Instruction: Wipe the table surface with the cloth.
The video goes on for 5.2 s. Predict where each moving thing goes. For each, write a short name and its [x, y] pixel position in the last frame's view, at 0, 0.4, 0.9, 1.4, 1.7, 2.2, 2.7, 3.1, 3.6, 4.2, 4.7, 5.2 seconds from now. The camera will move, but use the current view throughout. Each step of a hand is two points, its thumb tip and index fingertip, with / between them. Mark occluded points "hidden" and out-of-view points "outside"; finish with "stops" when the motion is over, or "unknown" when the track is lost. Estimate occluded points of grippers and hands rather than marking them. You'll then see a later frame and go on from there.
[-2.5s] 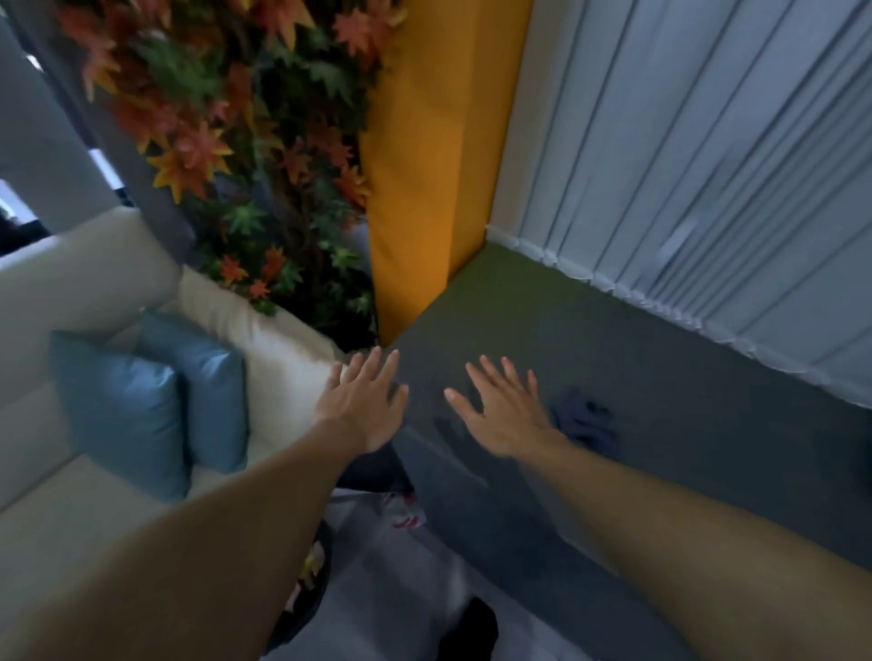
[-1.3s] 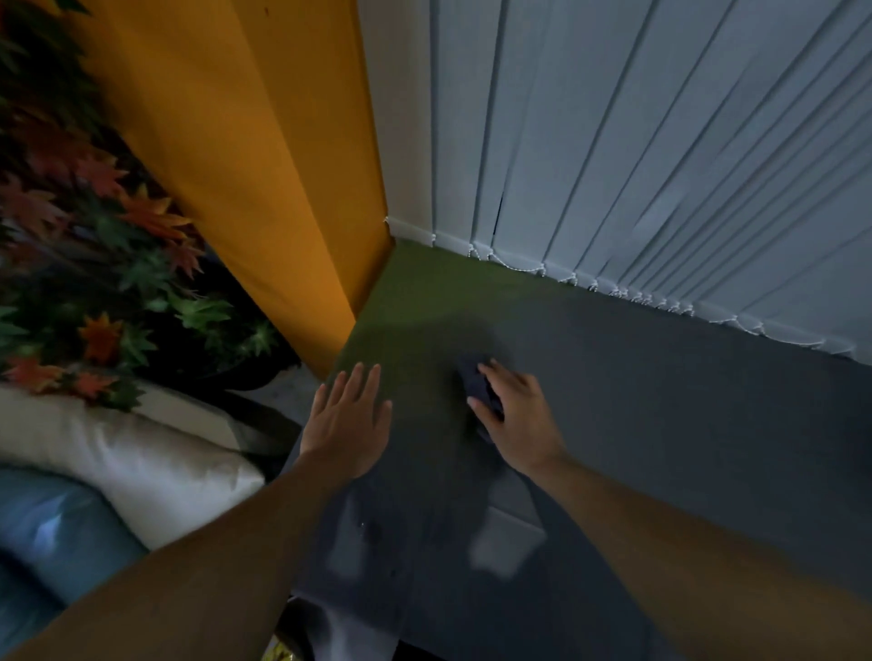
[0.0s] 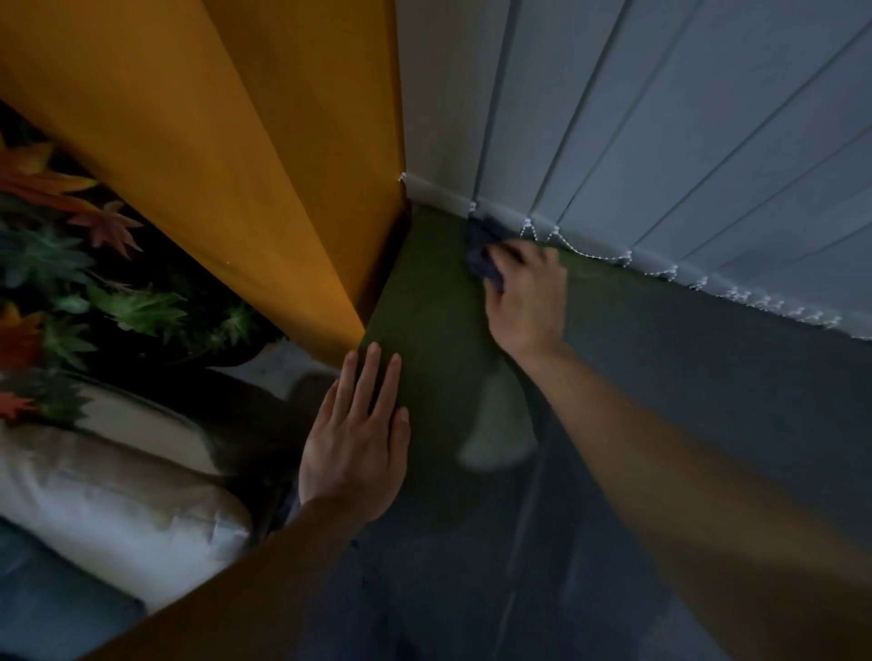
dark blue cloth: [485, 251] [470, 272] [565, 269] [469, 292] [389, 355] [347, 434] [323, 613] outside outside [434, 535] [462, 464] [464, 432]
left hand: [401, 407]/[389, 356] [402, 407]/[390, 355] [402, 407]/[389, 354] [396, 408]/[369, 354] [323, 453]/[310, 414] [268, 602]/[241, 550] [256, 614]/[228, 556] [259, 606]/[237, 551] [261, 602]/[239, 549] [266, 603]/[245, 548] [299, 569]/[281, 504] [397, 428]/[386, 373]
right hand: [494, 280]/[492, 253] [482, 298]/[471, 269] [571, 299]/[569, 269] [486, 318]/[475, 285] [413, 374]/[393, 340] [368, 452]/[350, 412] [362, 612]/[326, 589] outside outside [455, 518]/[427, 491] [485, 475]/[460, 437] [488, 471]/[464, 429]

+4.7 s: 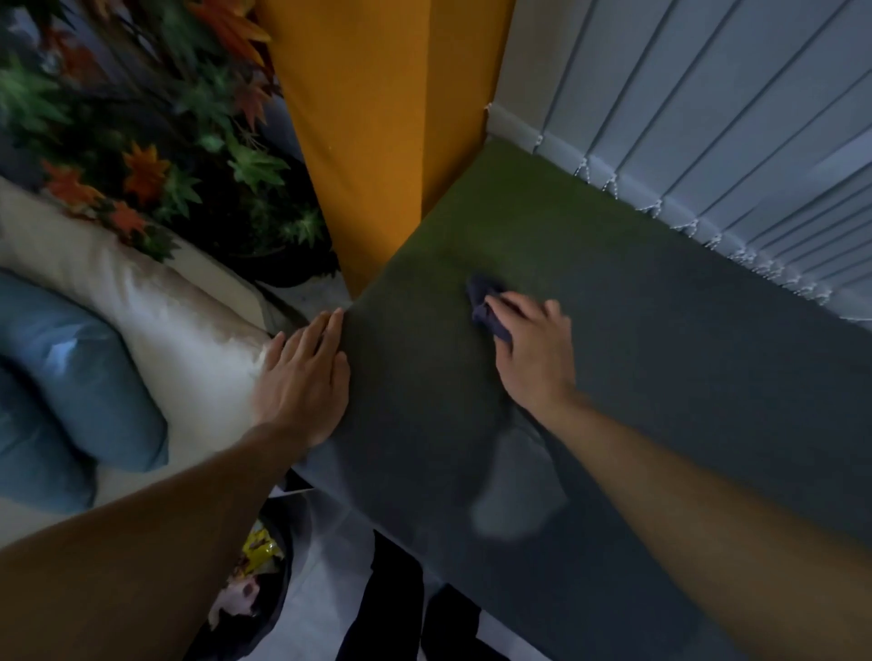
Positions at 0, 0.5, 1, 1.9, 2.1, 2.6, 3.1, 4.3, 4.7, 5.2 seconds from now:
dark blue cloth: [486, 305] [492, 290] [515, 255] [544, 226] [623, 224] [582, 268] [591, 313] [685, 250] [712, 279] [725, 324]
left hand: [342, 349]/[336, 311] [438, 279]/[439, 242] [460, 259]/[457, 221] [463, 259]/[459, 222] [464, 258]/[459, 221] [472, 274]/[486, 241] [537, 270]/[539, 242] [588, 276]/[588, 236] stops
right hand: [500, 332]/[487, 299] [503, 329]/[492, 293] [522, 289]/[512, 255] [557, 250]/[544, 224] [615, 252]/[622, 221] [571, 297]/[574, 268] [593, 346]/[590, 314] [674, 274]/[676, 253] [695, 304]/[706, 275] [707, 350]/[715, 320]

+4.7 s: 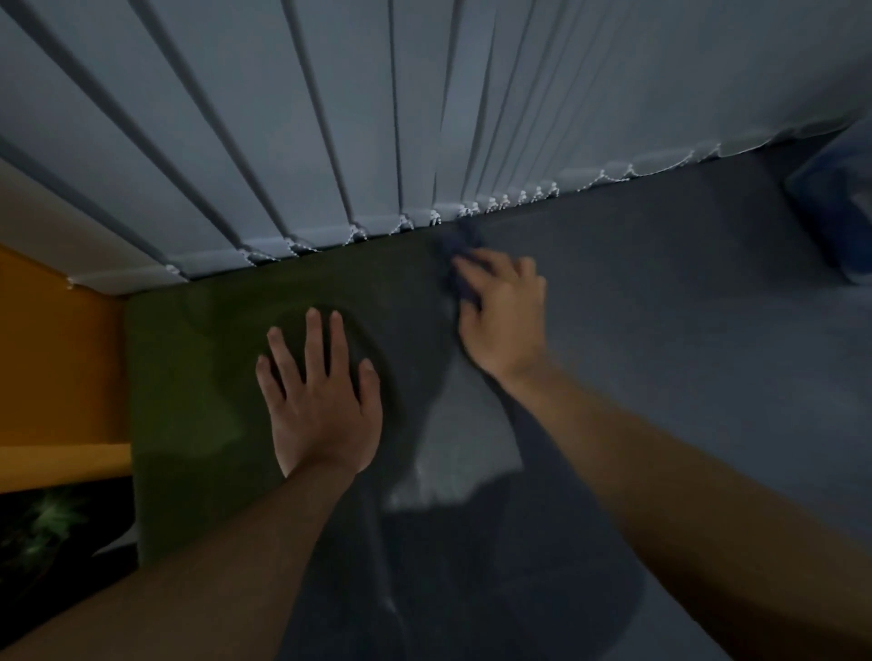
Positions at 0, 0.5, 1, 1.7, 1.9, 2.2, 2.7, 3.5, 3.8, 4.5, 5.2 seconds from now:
dark blue cloth: [463, 263] [508, 298] [538, 328] [676, 197] [569, 235] [658, 188] [691, 195] [737, 218] [716, 234] [799, 352] [861, 332]
left hand: [360, 365]/[327, 319] [362, 363]/[328, 317] [431, 337]/[401, 289] [515, 287]/[478, 244] [515, 287]/[477, 244] [514, 288]/[477, 245] [529, 292]/[521, 249] [636, 291]/[619, 241] [639, 290]/[622, 240] [723, 323]/[699, 280] [752, 333]/[721, 273]
right hand: [471, 299]/[456, 262] [515, 336]/[498, 299] [560, 361]/[531, 332] [672, 231]/[675, 198] [581, 262]/[557, 235] [660, 228]/[653, 190] [690, 233]/[682, 195] [744, 251]/[738, 209] [736, 266]/[716, 232] [827, 393]/[800, 351] [856, 372]/[842, 332]

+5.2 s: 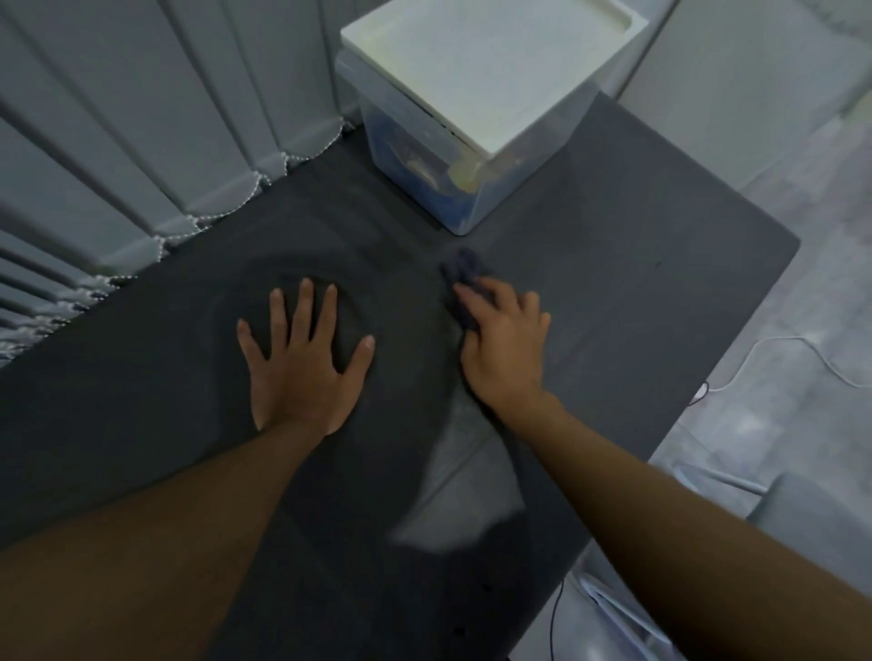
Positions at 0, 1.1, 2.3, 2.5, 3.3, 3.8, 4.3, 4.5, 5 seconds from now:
dark blue cloth: [467, 285] [337, 551] [477, 516] [511, 469] [508, 371] [502, 309] [492, 268] [519, 249] [542, 336]
left hand: [366, 336]/[326, 286] [246, 510]/[233, 447] [398, 427]/[393, 372] [427, 384]/[417, 334] [444, 366]/[428, 315] stops
right hand: [477, 325]/[458, 290] [378, 581]/[338, 551] [501, 577]/[468, 524] [545, 513]/[514, 470] [539, 415]/[506, 379] [533, 342]/[500, 317] [527, 287]/[493, 270] [534, 291]/[511, 257] [555, 379]/[532, 341]

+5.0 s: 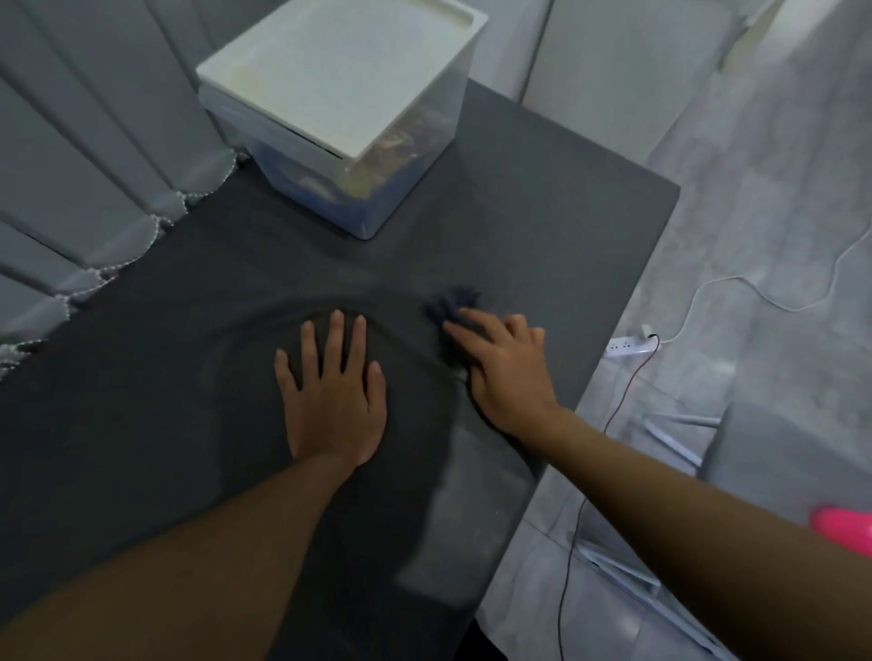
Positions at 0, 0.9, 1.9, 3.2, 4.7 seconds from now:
dark blue cloth: [456, 318] [487, 336] [538, 189] [460, 180] [562, 130]
left hand: [370, 364]/[351, 320] [383, 339]/[357, 319] [442, 266]/[417, 229] [440, 269]/[415, 234] [483, 228]/[454, 193]
right hand: [476, 354]/[450, 324] [523, 361]/[488, 341] [553, 219]/[534, 187] [495, 204]/[462, 192] [564, 164]/[546, 135]

